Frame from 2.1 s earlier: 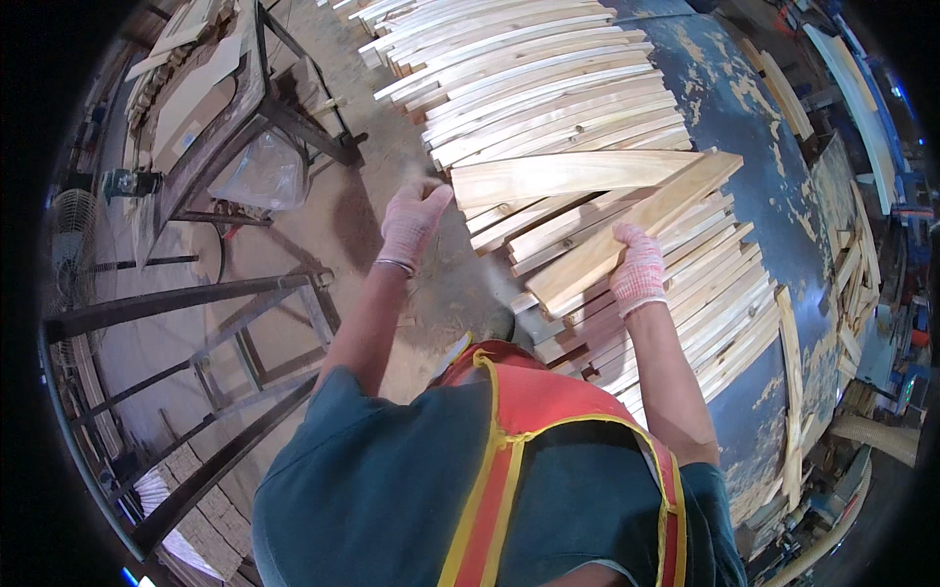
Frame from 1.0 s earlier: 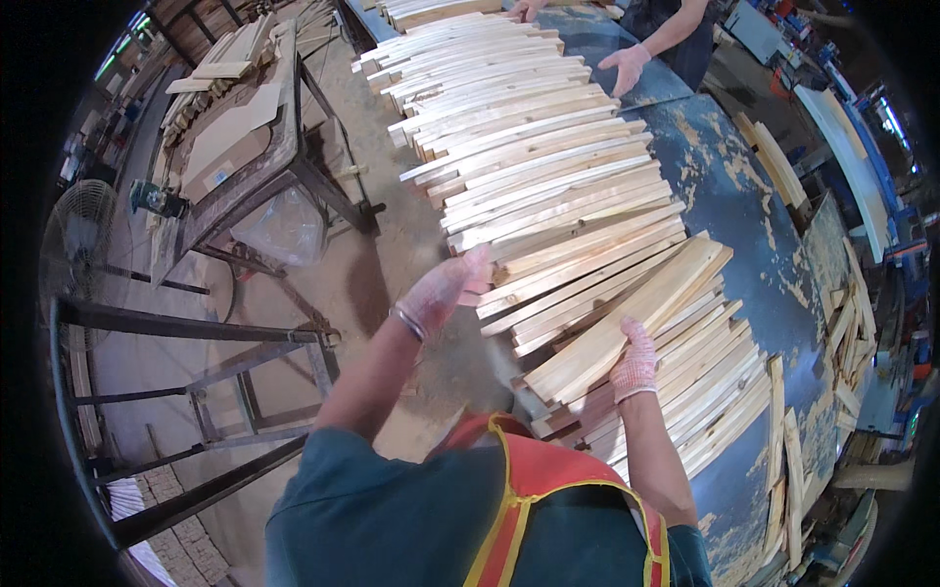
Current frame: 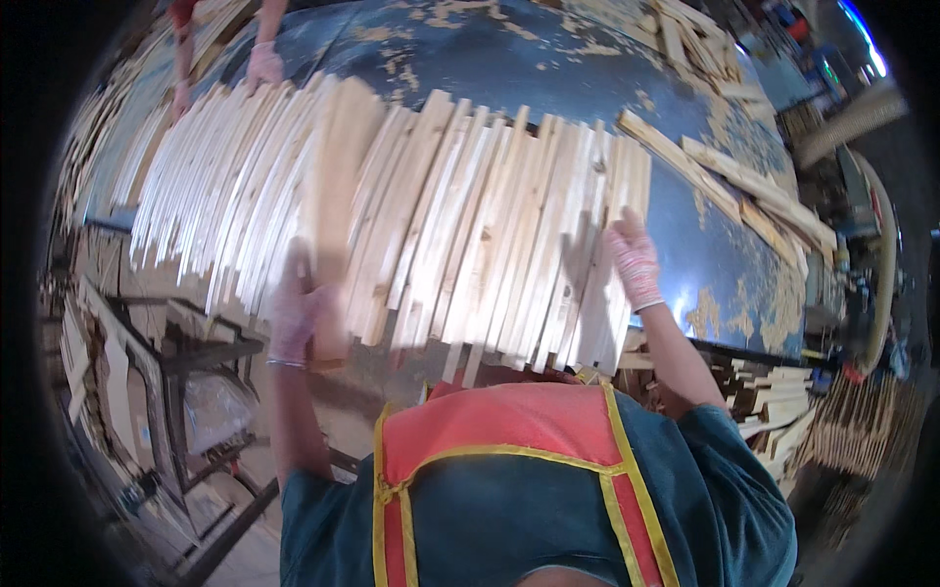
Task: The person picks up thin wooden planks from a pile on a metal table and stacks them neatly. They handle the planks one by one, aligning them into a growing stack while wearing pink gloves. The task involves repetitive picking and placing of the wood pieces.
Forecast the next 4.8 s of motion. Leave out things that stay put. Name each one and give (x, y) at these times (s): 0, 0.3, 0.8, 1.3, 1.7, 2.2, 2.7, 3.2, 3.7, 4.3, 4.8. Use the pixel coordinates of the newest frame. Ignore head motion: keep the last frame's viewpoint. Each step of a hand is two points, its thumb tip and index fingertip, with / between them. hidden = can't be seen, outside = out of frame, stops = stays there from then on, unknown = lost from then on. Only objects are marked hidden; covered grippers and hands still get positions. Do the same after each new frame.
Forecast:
small bunch of pale planks: (623, 242) (621, 253) (616, 256) (627, 266) (627, 264) (580, 228) (606, 237) (606, 237) (606, 237) (606, 237) hidden
tan curved plank: (338, 213) (317, 206) stops
smooth curved plank: hidden hidden hidden hidden (612, 244) (538, 221) (441, 184) (365, 211) (355, 228) stops
pale grained plank: hidden hidden hidden hidden hidden hidden hidden (702, 151) (705, 153) (711, 204) (655, 222)
left hand: (329, 291)/(296, 248) (396, 265)/(374, 221) (539, 403)/(524, 398) (553, 374)/(566, 365) (617, 312)/(587, 290) (548, 314)/(512, 278) (447, 297)/(419, 291) (352, 299)/(311, 269) (577, 312)/(573, 281) (591, 324)/(584, 283) (632, 338)/(634, 293)
right hand: (597, 234)/(611, 214) (628, 240)/(639, 237) (625, 268)/(612, 254) (629, 266)/(624, 246) (630, 260)/(629, 243) (570, 245)/(564, 219) (652, 243)/(660, 223) (603, 268)/(610, 241) (702, 166)/(704, 133) (700, 210)/(691, 211) (715, 244)/(728, 225)

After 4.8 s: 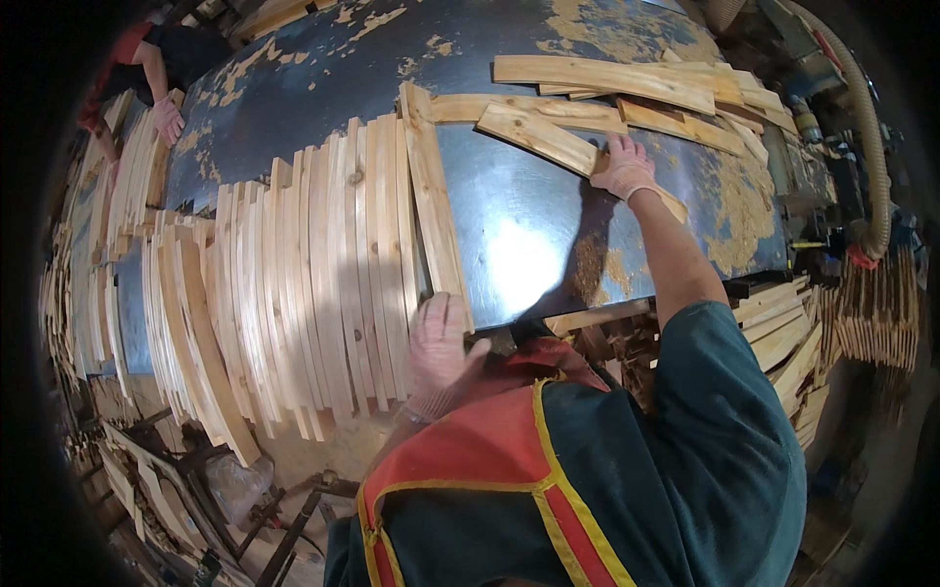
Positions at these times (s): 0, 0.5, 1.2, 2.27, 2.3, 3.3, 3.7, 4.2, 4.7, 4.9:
pale grained plank: (433, 208) (425, 195) (469, 191) (397, 243) (397, 243) (397, 243) (397, 243) hidden hidden hidden
pale knotted plank: (576, 154) (532, 138) (508, 198) hidden hidden hidden hidden hidden hidden hidden
smooth pale plank: hidden hidden hidden (582, 97) (582, 97) (550, 169) (478, 212) (405, 233) (413, 231) (413, 231)
plank with dark streak: hidden hidden hidden (565, 68) (565, 68) (512, 148) (526, 139) (540, 71) hidden hidden
long pale plank: hidden hidden (560, 103) (560, 103) (560, 103) (560, 103) (560, 103) (560, 103) (560, 103) (543, 90)
tan wooden plank: hidden hidden hidden hidden hidden (602, 111) (602, 111) (602, 111) (573, 112) (561, 108)
left hand: (480, 343)/(453, 296) (458, 304)/(407, 280) (495, 298)/(461, 262) (490, 301)/(469, 264) (488, 301)/(467, 265) (484, 302)/(467, 269) (494, 258)/(491, 236) (410, 318)/(395, 302) (483, 298)/(467, 257) (496, 290)/(480, 246)
right hand: (596, 170)/(609, 138) (543, 128)/(546, 104) (492, 237)/(515, 199) outside (596, 7)/outside (563, 257)/(585, 214) (541, 259)/(541, 214) (558, 141)/(563, 101) (629, 157)/(630, 120) (617, 160)/(608, 112)

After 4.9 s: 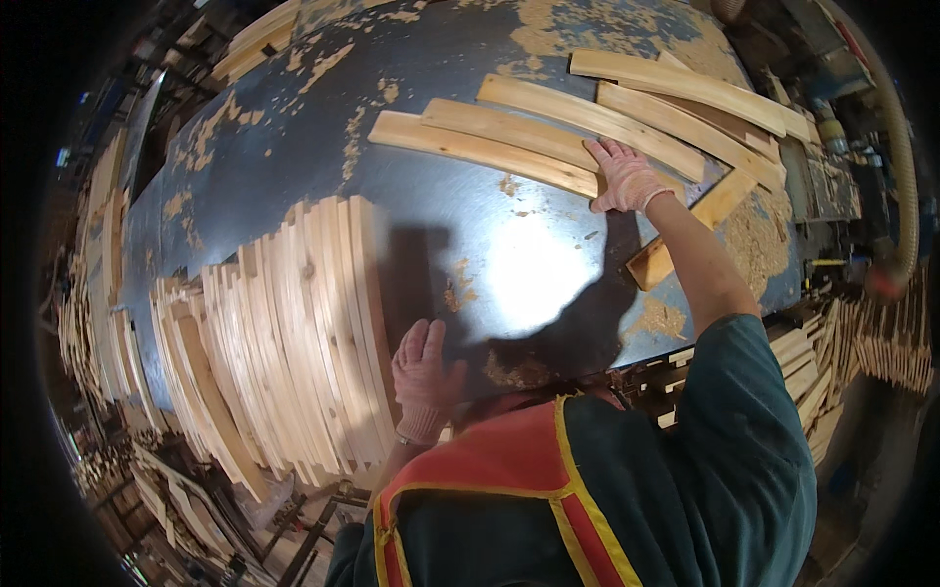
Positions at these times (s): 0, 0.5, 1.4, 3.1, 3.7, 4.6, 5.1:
long pale plank: (485, 153) (473, 317) hidden hidden hidden hidden hidden
tan wooden plank: (536, 139) (451, 233) (400, 288) (409, 284) (405, 305) (389, 354) (389, 354)
orange-tinted plank: (696, 223) (696, 223) (693, 237) (459, 262) (504, 266) (485, 249) (510, 237)
wide plank with a knot: hidden hidden hidden hidden hidden (339, 332) (284, 352)
left hand: (457, 365)/(437, 325) (480, 322)/(473, 300) (481, 371)/(469, 327) (479, 271)/(488, 259) (426, 377)/(422, 359) (338, 451)/(352, 437) (295, 471)/(264, 440)
right hand: (600, 202)/(591, 141) (497, 320)/(489, 293) (668, 251)/(655, 224) (502, 253)/(502, 264) (530, 279)/(529, 254) (424, 340)/(413, 297) (522, 245)/(523, 200)

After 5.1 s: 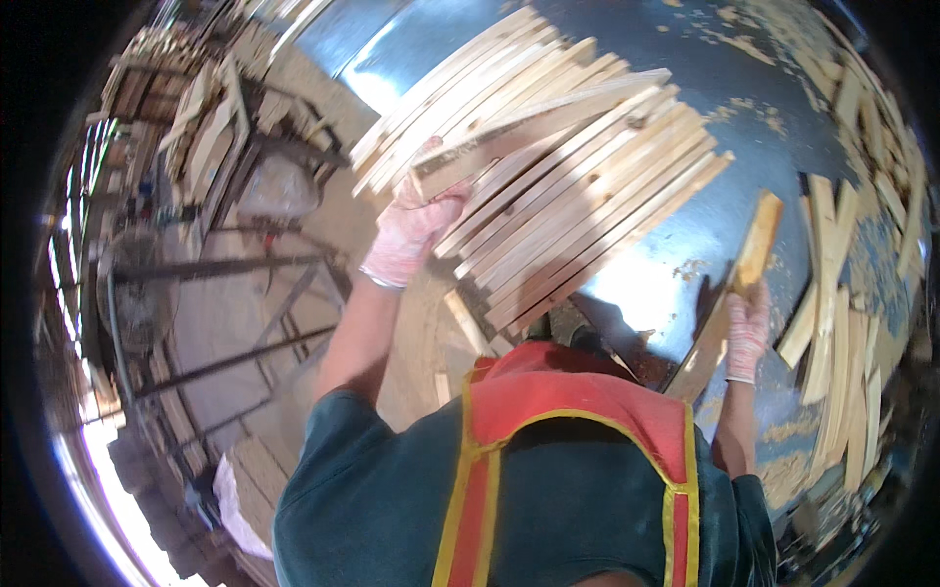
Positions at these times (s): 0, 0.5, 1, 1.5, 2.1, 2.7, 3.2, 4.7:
wide plank with a knot: (536, 129) (563, 222) (733, 312) (763, 299) stops
bundle of pale planks: (602, 213) (602, 213) (602, 213) (605, 215) (655, 231) (868, 196) (597, 233) (440, 77)
left hand: (451, 207)/(453, 151) outside (453, 184)/(456, 179) (486, 262)/(492, 270) (658, 217)/(627, 195) (761, 223)/(748, 74) (549, 229)/(567, 206) (447, 131)/(455, 101)
right hand: (733, 298)/(759, 279) (632, 366)/(719, 298) (723, 341)/(741, 328) (652, 243)/(673, 225) (678, 237)/(696, 222) (813, 257)/(838, 238) (622, 293)/(636, 264) (472, 83)/(506, 88)

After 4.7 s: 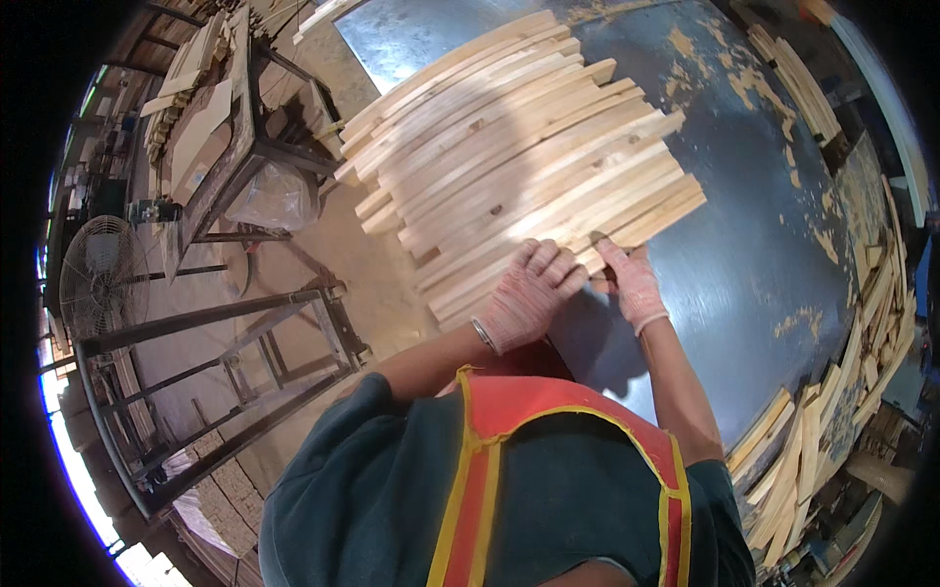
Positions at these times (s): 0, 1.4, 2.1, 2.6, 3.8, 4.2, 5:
orange-tinted plank: (756, 433) (756, 433) (756, 433) (742, 445) (716, 547) (717, 545) (725, 575)
wide plank with a knot: (767, 445) (767, 445) (767, 445) (743, 463) (712, 541) (710, 540) (720, 564)
bundle of pale planks: (580, 242) (490, 142) (490, 142) (490, 142) hidden hidden hidden
brownish curved plank: (521, 169) (443, 95) (449, 62) hidden hidden hidden hidden
thin pale plank: hidden hidden hidden hidden outside outside (712, 547)
left hand: (560, 300)/(583, 273) (349, 153)/(362, 171) (405, 197)/(418, 155) (533, 344)/(562, 304) (672, 499)/(693, 489) (681, 496)/(699, 481) (680, 522)/(715, 512)
right hand: (599, 242)/(618, 236) (526, 237)/(559, 238) (560, 244)/(583, 230) (695, 467)/(723, 478) outside outside (667, 578)/outside

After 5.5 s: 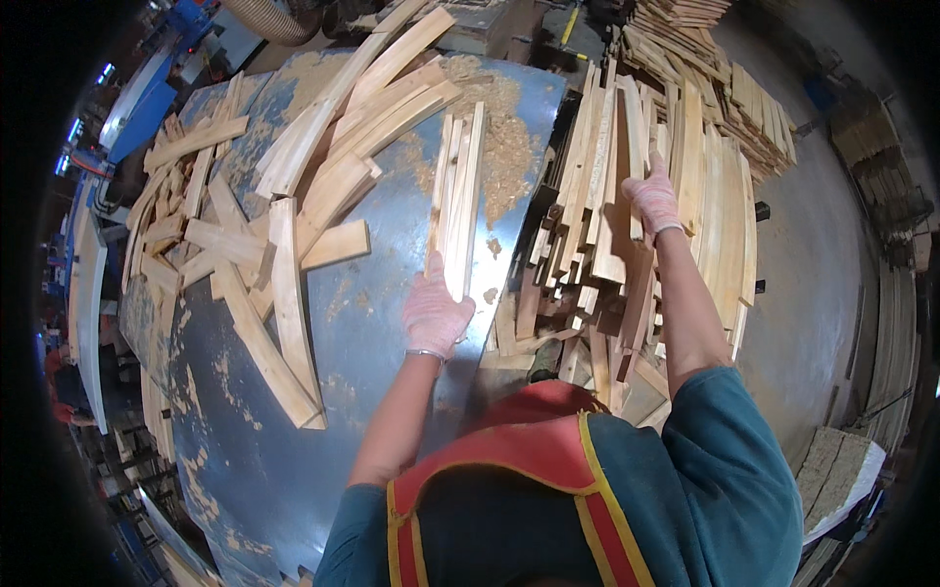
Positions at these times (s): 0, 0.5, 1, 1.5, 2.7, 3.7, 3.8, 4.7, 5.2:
thin pale plank: (636, 154) (469, 206) stops
yellowish wide plank: hidden (686, 152) (684, 164) (608, 184) (470, 227) stops
wide pale plank: hidden hidden hidden hidden (541, 194) (481, 213) stops
wide cream plank: hidden hidden hidden hidden (618, 184) (582, 208) (561, 209) (485, 216) (485, 216)
golden knotty plank: hidden hidden hidden hidden hidden hidden hidden (657, 240) (650, 222)
left hand: (464, 302)/(427, 258) (479, 277)/(432, 238) (465, 289)/(421, 249) (468, 277)/(425, 238) (462, 274)/(418, 239) (474, 277)/(427, 239) (475, 275)/(427, 238) (610, 271)/(588, 226) (601, 236)/(586, 201)
right hand: (621, 187)/(645, 156) (512, 231)/(510, 205) (677, 186)/(690, 172) (595, 246)/(598, 237) (530, 252)/(537, 232) (584, 245)/(589, 225) (566, 243)/(572, 223) (666, 240)/(680, 219) (659, 220)/(674, 197)

